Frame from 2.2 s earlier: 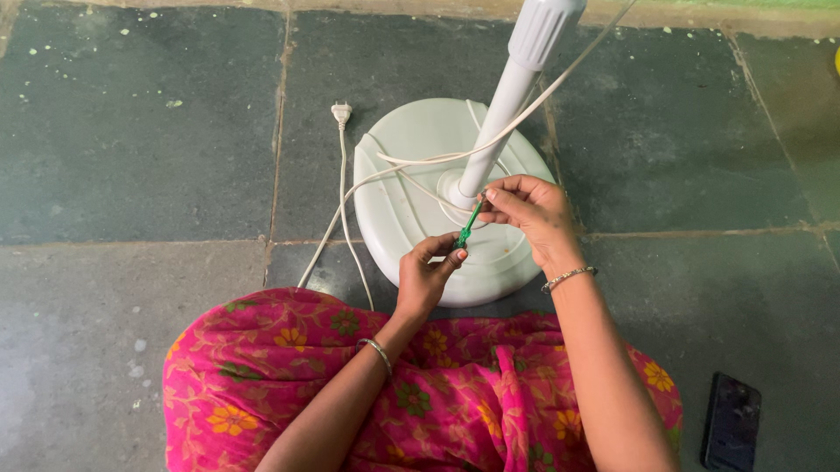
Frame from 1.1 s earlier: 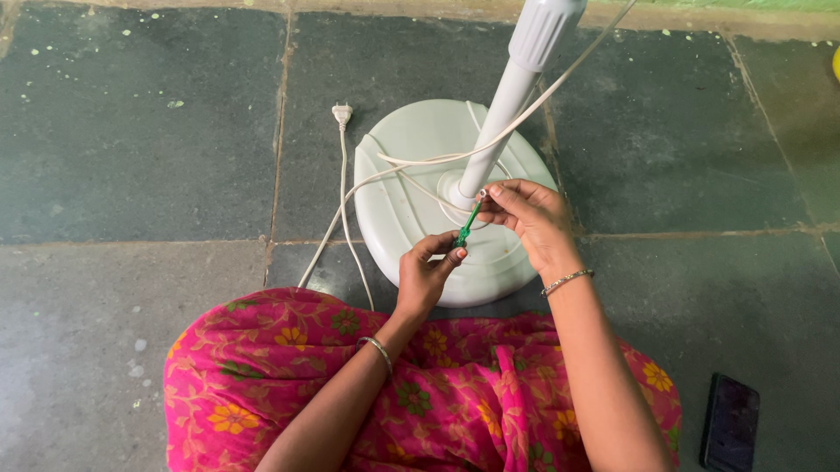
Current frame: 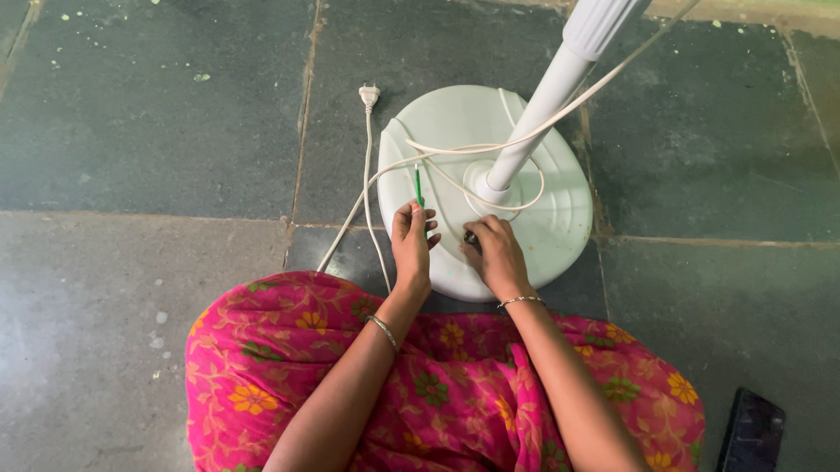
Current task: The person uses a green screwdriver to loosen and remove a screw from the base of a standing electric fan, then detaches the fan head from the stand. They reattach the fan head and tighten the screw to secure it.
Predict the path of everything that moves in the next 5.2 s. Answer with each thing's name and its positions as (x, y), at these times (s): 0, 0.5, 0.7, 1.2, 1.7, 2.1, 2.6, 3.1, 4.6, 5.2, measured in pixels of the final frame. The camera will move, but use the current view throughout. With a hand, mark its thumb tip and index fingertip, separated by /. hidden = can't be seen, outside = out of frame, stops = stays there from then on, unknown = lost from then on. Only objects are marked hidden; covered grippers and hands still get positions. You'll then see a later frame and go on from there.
green screwdriver: (420, 199) (424, 203) (426, 203) (429, 213) (431, 213) (433, 212) (452, 212) (467, 220) (482, 234) (479, 231)
beige knob with metal bolt: (471, 237) (481, 228) (452, 236) (460, 237) (511, 225) (510, 225) (508, 226) (506, 227) hidden hidden
left hand: (417, 208)/(422, 204) (422, 212)/(427, 209) (423, 212)/(429, 211) (427, 219)/(435, 219) (429, 217)/(436, 219) (431, 218)/(434, 217) (446, 214)/(452, 217) (463, 222)/(464, 227) (482, 233)/(479, 234) (480, 232)/(480, 231)
right hand: (461, 247)/(466, 226) (497, 233)/(492, 216) (501, 233)/(490, 215) (462, 244)/(460, 226) (507, 230)/(514, 215) (489, 236)/(486, 223) (477, 236)/(482, 231) (523, 219)/(525, 208) (516, 216)/(513, 205) (519, 211)/(514, 203)

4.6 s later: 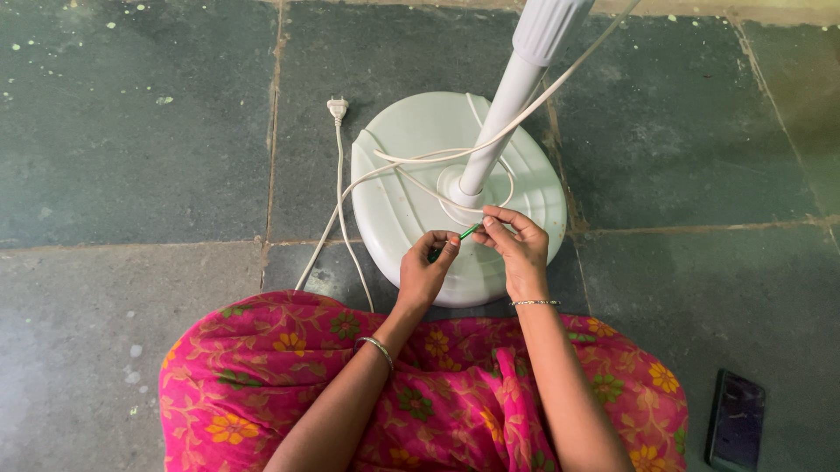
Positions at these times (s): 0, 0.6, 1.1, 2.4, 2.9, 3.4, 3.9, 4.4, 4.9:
green screwdriver: (457, 240) (454, 237) (415, 218) (452, 235) stops
small metal screw: (483, 224) (482, 220) hidden (467, 217) (465, 219) hidden hidden hidden hidden
left hand: (457, 239)/(455, 241) (455, 238)/(455, 238) (408, 222)/(418, 224) (448, 234)/(456, 236) stops
right hand: (489, 220)/(485, 210) (491, 215)/(486, 208) (470, 235)/(467, 225) (476, 217)/(473, 216) stops

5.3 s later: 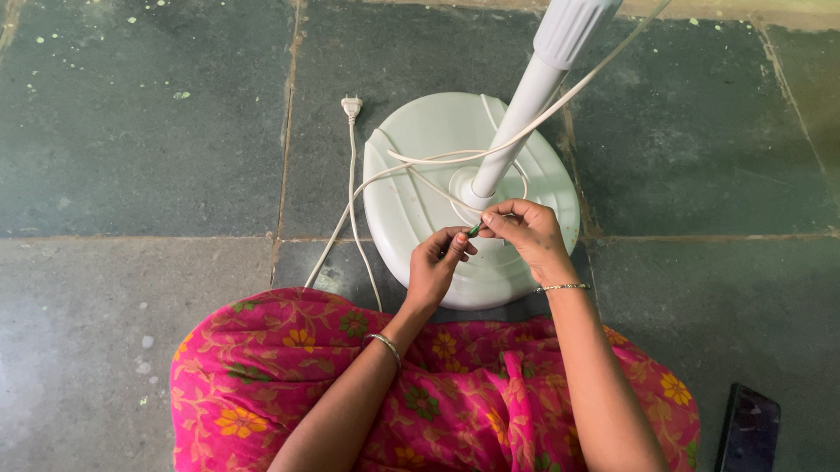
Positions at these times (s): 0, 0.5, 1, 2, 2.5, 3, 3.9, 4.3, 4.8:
right hand: (488, 217)/(487, 216) (500, 205)/(487, 211) (489, 219)/(484, 215) (497, 208)/(484, 214) (490, 213)/(481, 217) (489, 217)/(484, 214) (496, 214)/(484, 219) stops

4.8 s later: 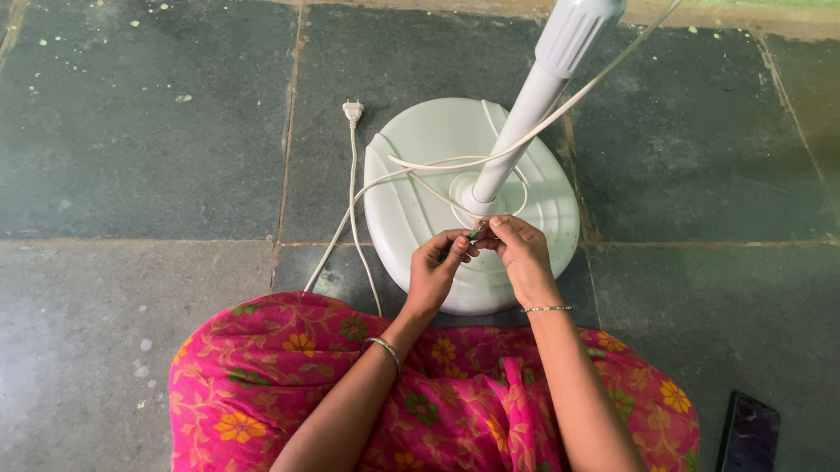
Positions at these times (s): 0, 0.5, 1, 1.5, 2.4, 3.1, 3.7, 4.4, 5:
green screwdriver: (470, 237) (471, 237) (471, 238) (471, 239) (471, 238) (471, 238) (471, 239) (472, 239) (453, 245)
right hand: (497, 221)/(482, 226) (491, 228)/(486, 223) (494, 226)/(488, 223) (493, 226)/(488, 223) (493, 227)/(487, 224) (490, 231)/(487, 225) (489, 233)/(485, 224) (493, 226)/(486, 225) (496, 241)/(492, 240)

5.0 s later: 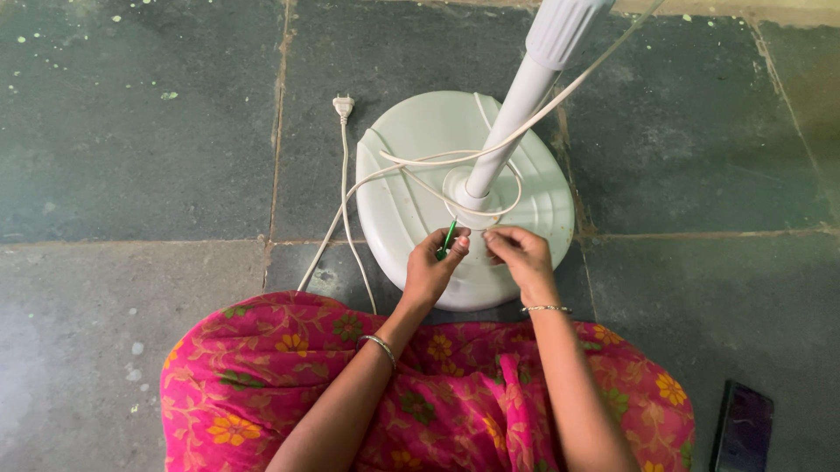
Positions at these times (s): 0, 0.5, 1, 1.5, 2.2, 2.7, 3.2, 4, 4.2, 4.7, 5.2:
green screwdriver: (448, 241) (439, 244) (439, 245) (440, 257) (434, 322) (484, 346) (506, 443) (523, 208) (507, 176) (508, 160) (536, 150)
beige knob with metal bolt: hidden (493, 232) (484, 232) (477, 234) (493, 332) (623, 464) outside (688, 97) (697, 104) (697, 90) (653, 172)
small metal screw: hidden hidden (467, 244) (468, 248) (471, 295) hidden hidden (685, 4) (692, 15) (688, 13) hidden
left hand: (466, 239)/(465, 232) (458, 247)/(457, 248) (457, 247)/(459, 250) (458, 247)/(465, 252) (464, 297)/(476, 289) (546, 314)/(530, 303) (598, 305)/(572, 294) (535, 107)/(554, 137) (515, 93)/(537, 123) (509, 84)/(530, 115) (563, 112)/(569, 137)
right hand: (491, 237)/(488, 236) (497, 231)/(504, 226) (489, 230)/(487, 218) (473, 237)/(478, 223) (477, 326)/(493, 291) (570, 393)/(610, 370) outside (712, 22)/(695, 17) (710, 41)/(696, 28) (700, 29)/(687, 23) (653, 126)/(633, 112)

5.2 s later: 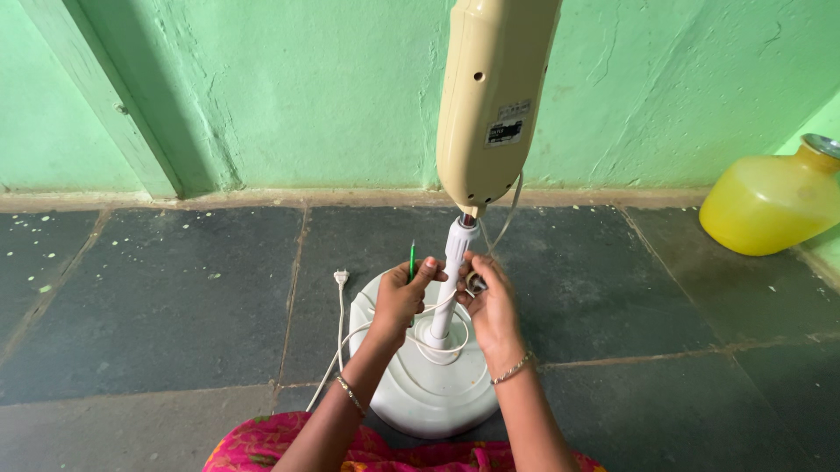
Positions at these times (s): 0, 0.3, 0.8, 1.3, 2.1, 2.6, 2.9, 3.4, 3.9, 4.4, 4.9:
green screwdriver: (412, 273) (414, 281) (412, 302) (397, 349) (428, 366) (417, 358) (415, 363) (413, 385) stops
beige knob with metal bolt: (475, 282) (464, 304) (474, 321) (478, 354) (445, 364) (450, 360) stops
left hand: (431, 259)/(442, 270) (443, 269)/(446, 277) (443, 296)/(444, 297) (418, 330)/(425, 334) (440, 370)/(429, 370) (424, 371)/(420, 352) (413, 374)/(415, 346) (477, 358)/(479, 330) (565, 368)/(546, 302) (469, 255)/(459, 221) (455, 170)/(430, 129)
right hand: (479, 263)/(471, 258) (462, 286)/(456, 275) (446, 306)/(446, 298) (479, 341)/(476, 328) (447, 378)/(447, 354) (451, 372)/(453, 352) (459, 372)/(461, 354) (495, 358)/(501, 339) (534, 344)/(547, 303) (490, 361)/(495, 291) (463, 202)/(531, 167)

